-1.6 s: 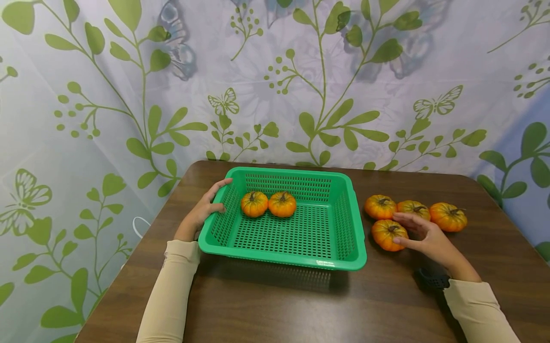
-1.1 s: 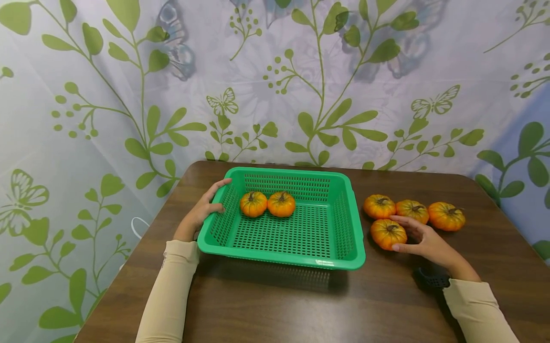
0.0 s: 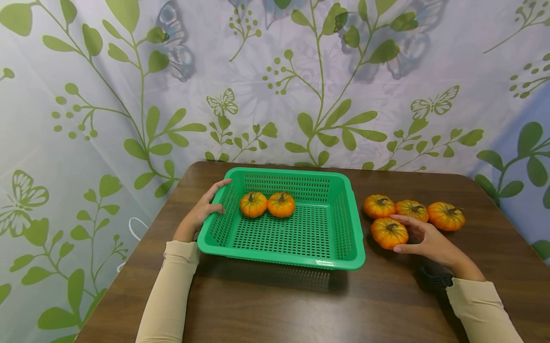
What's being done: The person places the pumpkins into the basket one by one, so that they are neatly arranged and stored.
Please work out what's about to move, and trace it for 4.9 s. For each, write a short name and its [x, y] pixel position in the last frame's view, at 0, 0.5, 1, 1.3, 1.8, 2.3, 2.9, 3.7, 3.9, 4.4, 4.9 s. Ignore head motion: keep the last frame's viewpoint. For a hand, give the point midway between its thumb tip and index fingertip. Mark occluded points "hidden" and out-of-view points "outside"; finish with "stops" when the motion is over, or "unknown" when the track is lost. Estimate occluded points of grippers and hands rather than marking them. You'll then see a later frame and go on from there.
small orange pumpkin: [389, 233] [389, 226] [389, 220] [386, 217] [377, 210] [371, 208] [356, 204] [340, 200] [336, 200] [325, 198] [316, 197]
right hand: [399, 233] [399, 225] [399, 219] [395, 216] [386, 210] [379, 206] [364, 201] [348, 198] [344, 198] [332, 195] [321, 194]

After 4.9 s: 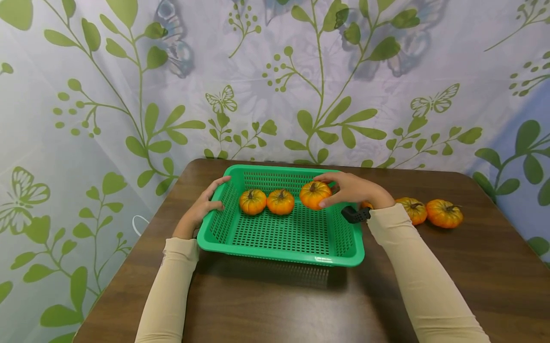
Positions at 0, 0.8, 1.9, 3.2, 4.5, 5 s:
small orange pumpkin: [315, 195] [310, 197] [307, 203] stops
right hand: [321, 192] [314, 194] [311, 200] [314, 195] [335, 175] [344, 175]

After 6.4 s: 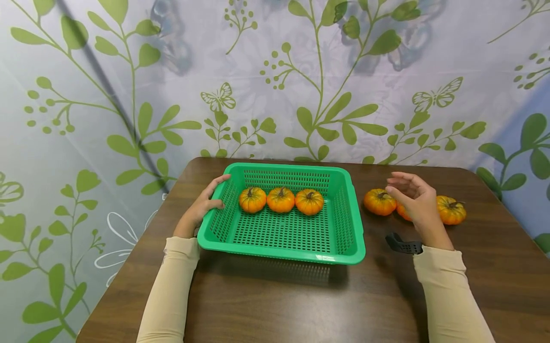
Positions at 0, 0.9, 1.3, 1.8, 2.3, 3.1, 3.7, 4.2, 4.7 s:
small orange pumpkin: [449, 211] [449, 211] [449, 211] [449, 211] [449, 211] [449, 211] [452, 209] [455, 204] [451, 196]
right hand: [393, 181] [449, 182] [472, 190] [473, 204] [467, 208] [462, 211] [465, 209] [467, 203] [463, 196]

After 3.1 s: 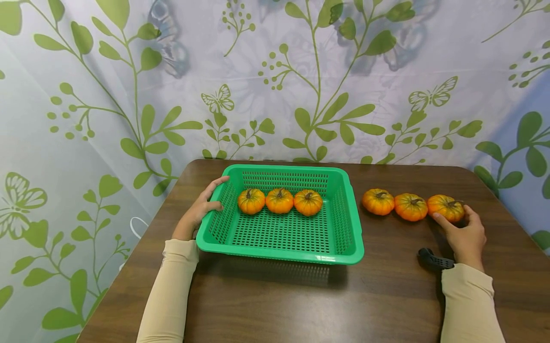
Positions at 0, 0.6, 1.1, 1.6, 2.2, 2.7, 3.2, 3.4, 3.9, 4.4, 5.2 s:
small orange pumpkin: [446, 209] [449, 207] [451, 201] [447, 193] [433, 186] [422, 185] [408, 185] [402, 185] [389, 186] [379, 188] [358, 197]
right hand: [461, 209] [463, 207] [464, 202] [461, 194] [444, 186] [433, 183] [420, 183] [414, 183] [399, 185] [390, 187] [369, 197]

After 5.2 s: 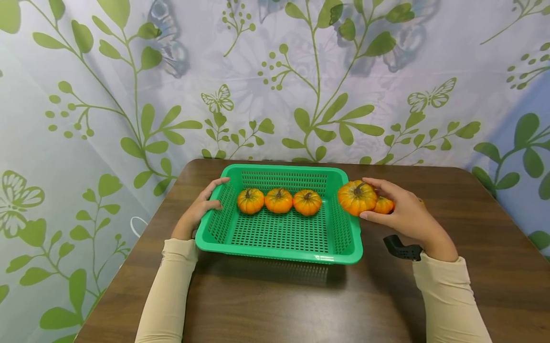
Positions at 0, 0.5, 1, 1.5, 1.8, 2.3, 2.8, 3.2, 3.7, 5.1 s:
small orange pumpkin: [357, 197] [345, 203] [328, 206] [311, 212] [302, 215] [290, 216] [280, 218] [273, 220] [267, 225] [245, 224]
right hand: [367, 197] [354, 202] [334, 205] [316, 210] [307, 212] [295, 212] [285, 215] [278, 216] [270, 223] [251, 221]

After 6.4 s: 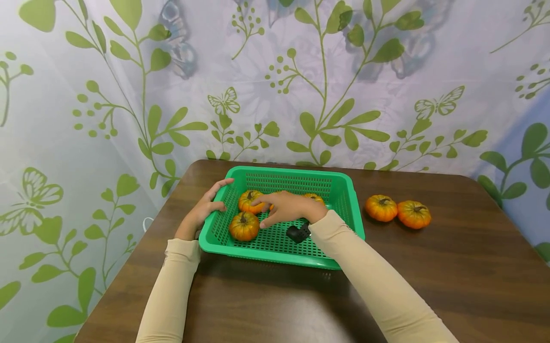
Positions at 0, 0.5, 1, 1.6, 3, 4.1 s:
right hand: [259, 216] [269, 207] [288, 192] [310, 188] [376, 177] [424, 183]

